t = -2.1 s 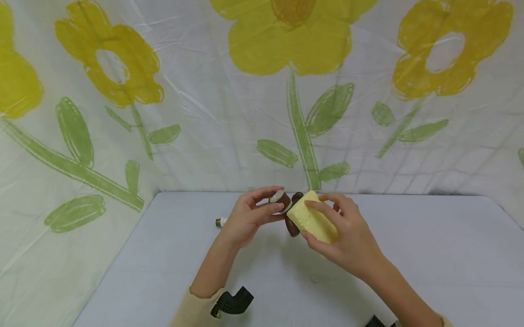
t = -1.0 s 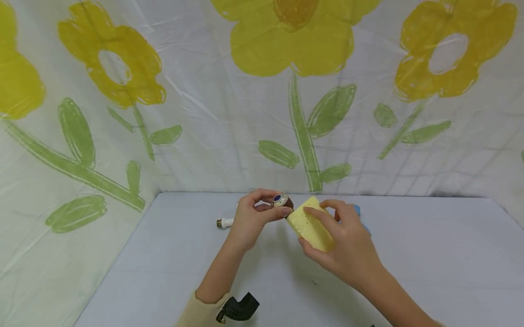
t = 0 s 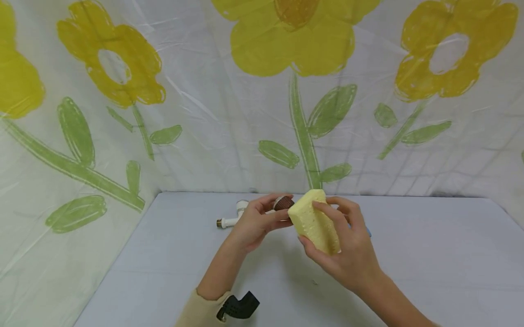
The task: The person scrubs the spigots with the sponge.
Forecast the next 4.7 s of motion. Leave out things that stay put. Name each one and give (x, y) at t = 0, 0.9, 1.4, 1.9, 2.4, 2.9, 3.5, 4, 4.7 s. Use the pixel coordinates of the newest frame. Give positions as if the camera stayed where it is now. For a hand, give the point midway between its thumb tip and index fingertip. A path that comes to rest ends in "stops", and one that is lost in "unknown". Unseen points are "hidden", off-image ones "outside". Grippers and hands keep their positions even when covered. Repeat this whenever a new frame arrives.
yellow sponge: (314, 221) (314, 217) (305, 223) (309, 221) (306, 221) (303, 226) (306, 226) (308, 225) (321, 214)
brown spigot: (284, 205) (289, 207) (283, 202) (286, 203) (284, 202) (274, 197) (271, 195) (271, 195) (273, 200)
left hand: (288, 205) (284, 201) (280, 198) (282, 200) (280, 200) (265, 192) (259, 189) (257, 187) (259, 191)
right hand: (306, 221) (311, 216) (299, 225) (302, 222) (300, 225) (297, 230) (299, 229) (301, 227) (313, 217)

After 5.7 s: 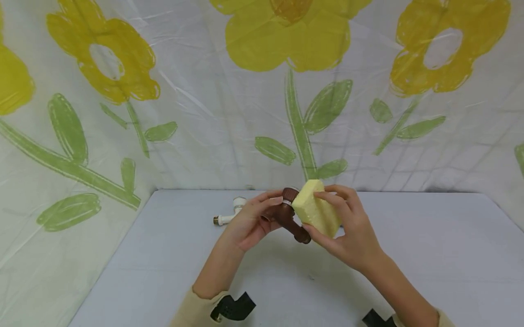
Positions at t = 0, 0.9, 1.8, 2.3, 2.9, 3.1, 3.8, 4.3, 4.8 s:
yellow sponge: (316, 209) (322, 206) (323, 202) (321, 206) (321, 205) (324, 204) stops
brown spigot: (285, 215) (289, 207) (288, 204) (280, 198) (278, 197) (284, 201) (290, 209) (291, 212) (290, 207)
left hand: (280, 199) (288, 200) (282, 195) (274, 191) (274, 190) (278, 194) (286, 201) (289, 205) (288, 206)

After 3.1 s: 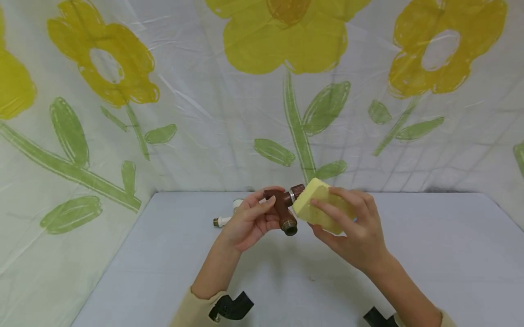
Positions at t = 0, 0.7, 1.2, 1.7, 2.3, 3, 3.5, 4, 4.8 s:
yellow sponge: (322, 206) (323, 209) (325, 207) (324, 207) (324, 208) (320, 211) (320, 212) (320, 214) (320, 220)
brown spigot: (282, 203) (289, 211) (290, 213) (289, 209) (292, 211) (289, 215) (287, 213) (284, 211) (280, 208)
left hand: (277, 196) (285, 202) (287, 207) (287, 208) (282, 206) (288, 213) (287, 211) (285, 206) (273, 195)
right hand: (313, 213) (312, 210) (313, 209) (313, 210) (313, 210) (310, 214) (309, 214) (308, 217) (306, 225)

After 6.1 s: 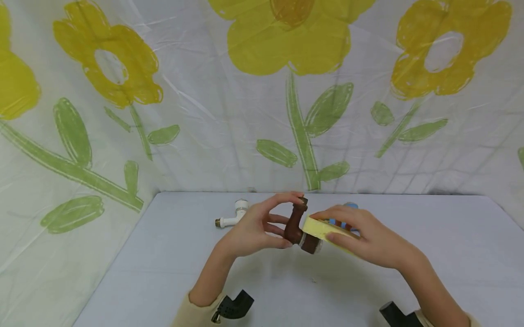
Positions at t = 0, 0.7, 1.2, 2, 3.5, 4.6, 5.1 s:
yellow sponge: (329, 233) (336, 230) (325, 217) (332, 222) (338, 204) (354, 211) (364, 215)
brown spigot: (296, 229) (291, 223) (290, 207) (292, 217) (284, 207) (288, 213) (289, 214)
left hand: (294, 224) (284, 213) (280, 197) (283, 208) (281, 198) (282, 216) (282, 214)
right hand: (315, 227) (322, 211) (323, 207) (321, 206) (329, 198) (346, 208) (355, 210)

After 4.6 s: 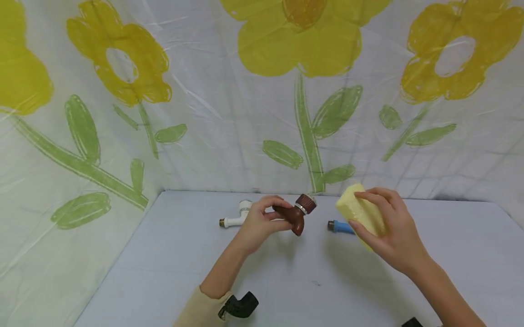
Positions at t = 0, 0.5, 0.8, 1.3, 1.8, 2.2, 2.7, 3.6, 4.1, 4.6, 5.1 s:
yellow sponge: (361, 214) (371, 218) (372, 219) (372, 219) (370, 219) (369, 216) (356, 215) (324, 209) (318, 211) (311, 211) (303, 203)
white spigot: (241, 218) (241, 218) (241, 218) (241, 218) (241, 218) (241, 218) (241, 218) (246, 220) (244, 216) (260, 207) (277, 198)
left hand: (288, 217) (287, 215) (287, 214) (285, 214) (288, 217) (287, 218) (267, 214) (232, 220) (232, 219) (246, 211) (263, 203)
right hand: (353, 211) (362, 213) (365, 214) (364, 214) (360, 214) (359, 212) (347, 210) (315, 205) (310, 207) (302, 206) (293, 201)

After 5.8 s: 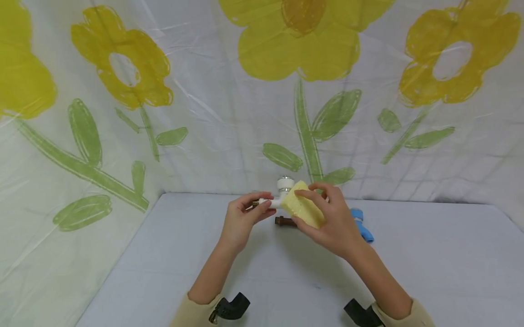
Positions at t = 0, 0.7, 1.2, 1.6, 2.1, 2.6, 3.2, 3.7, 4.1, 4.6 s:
yellow sponge: (302, 205) (311, 199) (302, 204) (302, 206) (302, 219) (301, 223) (307, 216) (311, 213) (313, 211) (317, 209)
white spigot: (281, 198) (288, 195) (288, 193) (290, 192) (282, 206) (282, 217) (285, 217) (288, 215) (289, 221) (280, 219)
left hand: (268, 201) (273, 201) (276, 204) (277, 205) (279, 209) (279, 206) (283, 210) (284, 217) (283, 216) (272, 204)
right hand: (294, 206) (301, 201) (292, 207) (292, 206) (294, 202) (294, 203) (303, 197) (306, 195) (310, 193) (312, 193)

